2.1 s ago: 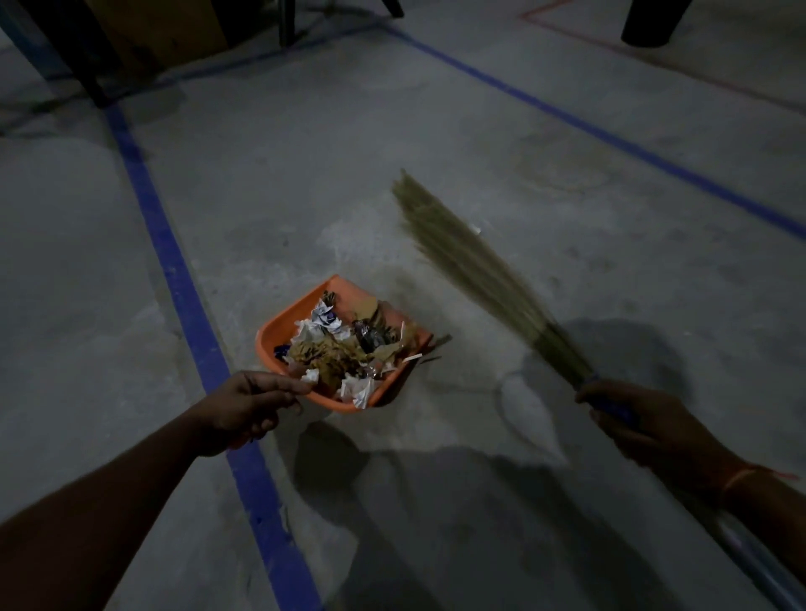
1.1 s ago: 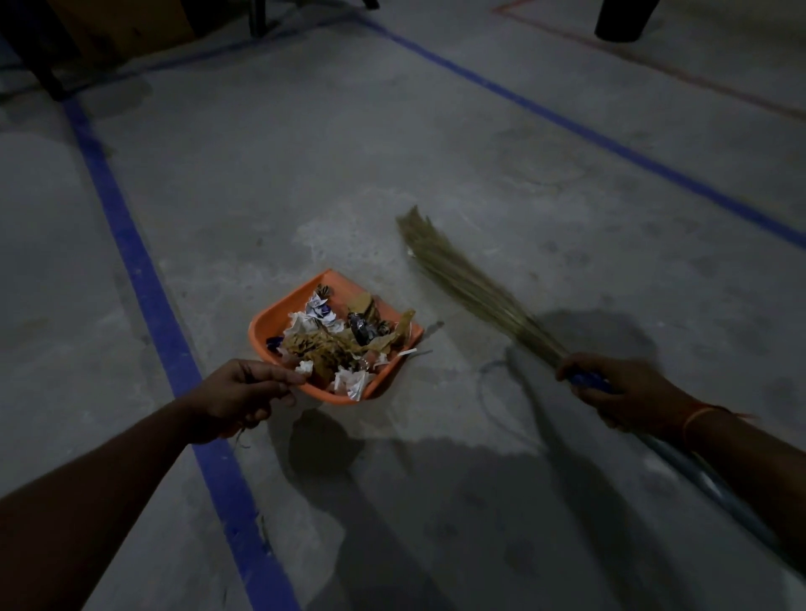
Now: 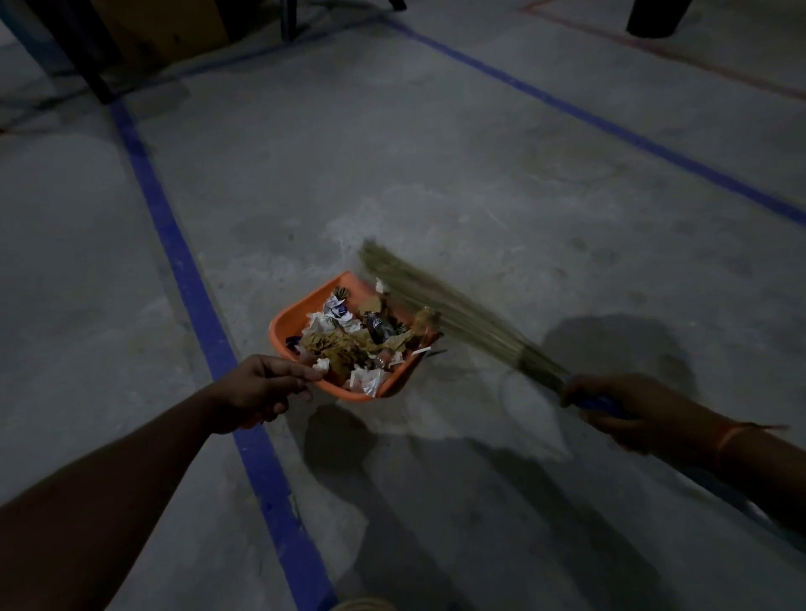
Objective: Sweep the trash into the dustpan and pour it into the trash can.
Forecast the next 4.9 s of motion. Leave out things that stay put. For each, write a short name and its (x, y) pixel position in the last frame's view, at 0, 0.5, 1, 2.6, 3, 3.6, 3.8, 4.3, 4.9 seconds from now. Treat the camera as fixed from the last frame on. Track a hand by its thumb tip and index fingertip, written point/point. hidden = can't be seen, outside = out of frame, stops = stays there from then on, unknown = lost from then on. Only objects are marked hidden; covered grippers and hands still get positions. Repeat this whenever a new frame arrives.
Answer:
grass broom with blue handle: (529, 359) (512, 387) (506, 335) (481, 346) (487, 347) hidden hidden hidden (526, 353)
orange plastic dustpan: (353, 339) (328, 337) (279, 336) (299, 349) (288, 368) hidden hidden hidden (305, 364)
pile of paper and wrapper trash: (356, 340) (329, 341) (279, 341) (298, 354) (289, 370) hidden hidden hidden (305, 369)
crumpled white paper: (382, 287) (347, 278) (311, 270) (339, 328) (332, 343) hidden hidden hidden (342, 328)
left hand: (297, 382)/(317, 379) (277, 384)/(298, 380) (218, 402)/(241, 396) (236, 400)/(258, 395) (216, 428)/(238, 423) unknown
right hand: (584, 414)/(565, 407) (585, 457)/(557, 440) (565, 400)/(546, 392) (541, 395)/(528, 391) (545, 403)/(532, 394) unknown

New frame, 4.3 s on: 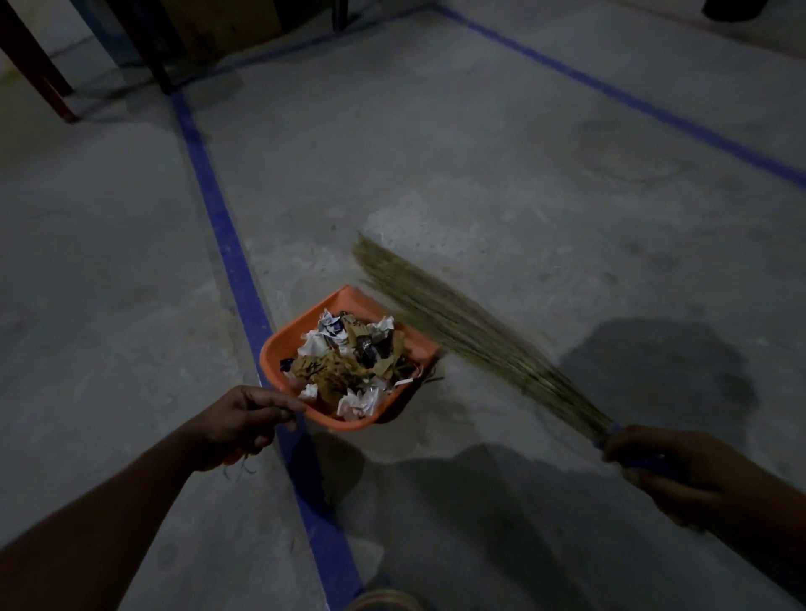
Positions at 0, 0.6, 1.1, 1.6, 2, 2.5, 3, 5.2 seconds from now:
grass broom with blue handle: hidden (575, 361) (593, 366) (611, 364) (708, 322) hidden hidden hidden
orange plastic dustpan: hidden (343, 355) (372, 338) (407, 326) (442, 295) outside hidden hidden
pile of paper and wrapper trash: hidden (343, 360) (370, 344) (404, 330) (437, 315) (499, 73) outside hidden
crumpled white paper: hidden (381, 321) (412, 306) (448, 297) (488, 254) outside hidden hidden

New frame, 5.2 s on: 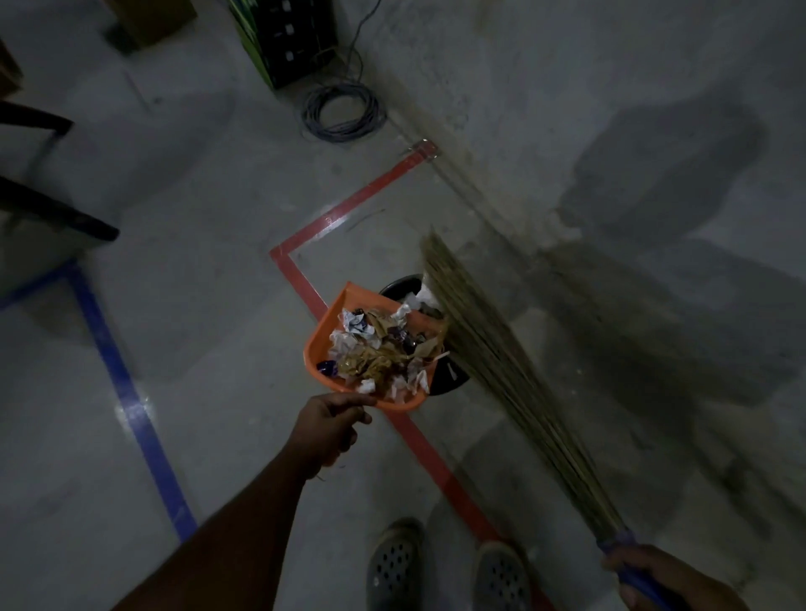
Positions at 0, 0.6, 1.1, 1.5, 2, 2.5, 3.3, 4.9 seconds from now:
grass broom with blue handle: hidden hidden (564, 440) (564, 440) (598, 455) (635, 479) (561, 472) hidden
orange plastic dustpan: hidden hidden (381, 351) (371, 361) (374, 374) (364, 376) (355, 376) (273, 456)
pile of paper and wrapper trash: hidden hidden (397, 345) (411, 336) (424, 338) (425, 329) stops
twisted white paper scrap: hidden hidden (401, 387) (386, 375) (394, 380) (387, 371) (383, 435) (383, 435)

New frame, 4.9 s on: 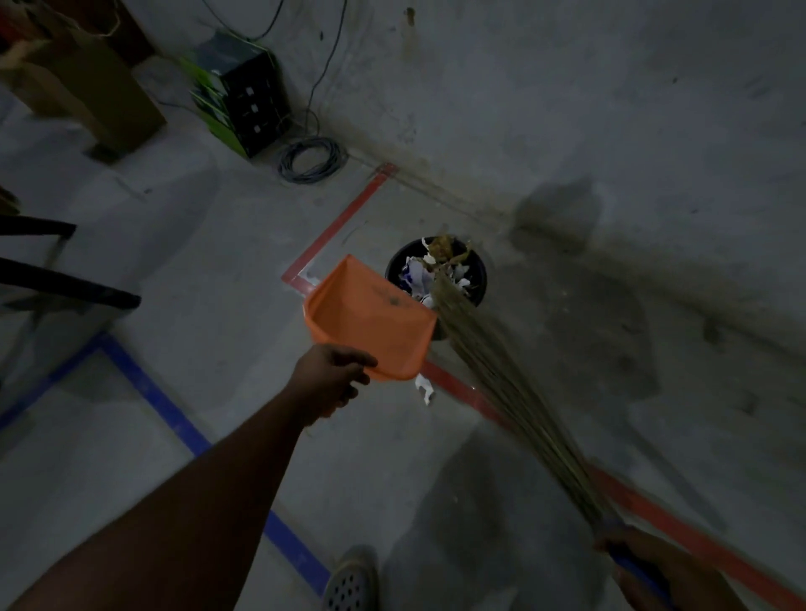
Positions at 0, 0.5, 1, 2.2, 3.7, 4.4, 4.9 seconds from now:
grass broom with blue handle: hidden (515, 391) (506, 387) (532, 448) (421, 364) (469, 429) (436, 359)
orange plastic dustpan: (369, 320) (380, 246) (376, 247) (337, 306) (324, 444) (357, 427) (356, 426)
twisted white paper scrap: (424, 389) (424, 389) (424, 389) (424, 389) (424, 389) (365, 394) (366, 389)
left hand: (356, 371)/(372, 366) (391, 277)/(391, 280) (396, 287)/(391, 287) (321, 359)/(336, 355) (324, 485)/(334, 477) (366, 464)/(374, 455) (365, 463)/(372, 454)

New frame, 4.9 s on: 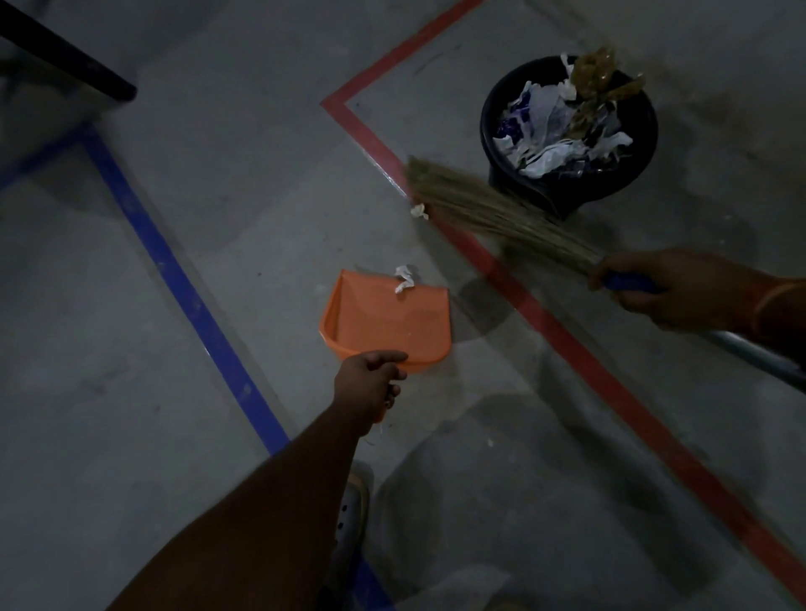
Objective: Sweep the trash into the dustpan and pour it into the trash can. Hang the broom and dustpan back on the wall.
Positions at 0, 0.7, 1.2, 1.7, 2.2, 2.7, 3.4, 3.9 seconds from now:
grass broom with blue handle: (554, 244) (549, 317) (559, 369) (550, 396) outside outside outside hidden
orange plastic dustpan: (388, 319) (376, 300) (367, 322) (348, 330) (386, 98) outside outside outside
twisted white paper scrap: (404, 278) (392, 273) (386, 287) (370, 297) (454, 7) outside outside hidden
left hand: (389, 371)/(402, 361) (380, 350)/(392, 339) (370, 379)/(384, 368) (345, 398)/(361, 388) (358, 225)/(389, 211) (566, 58)/(588, 77) (480, 22)/(508, 37) outside
right hand: (619, 295)/(597, 289) (621, 359)/(593, 355) (628, 431)/(603, 418) (628, 470)/(600, 460) outside outside outside unknown

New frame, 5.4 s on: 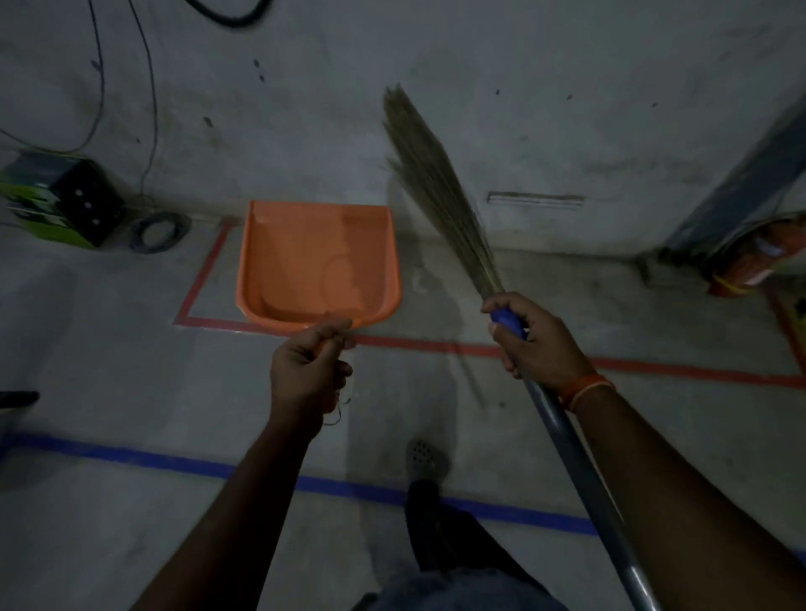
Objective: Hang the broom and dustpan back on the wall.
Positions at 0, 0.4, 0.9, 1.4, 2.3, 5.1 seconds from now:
grass broom with blue handle: (481, 267) (646, 346) outside outside outside outside
orange plastic dustpan: (319, 267) (476, 315) outside outside outside outside
left hand: (337, 340)/(348, 324) (474, 403)/(490, 389) outside outside outside outside
right hand: (497, 326)/(487, 312) (654, 427)/(644, 410) outside outside outside outside

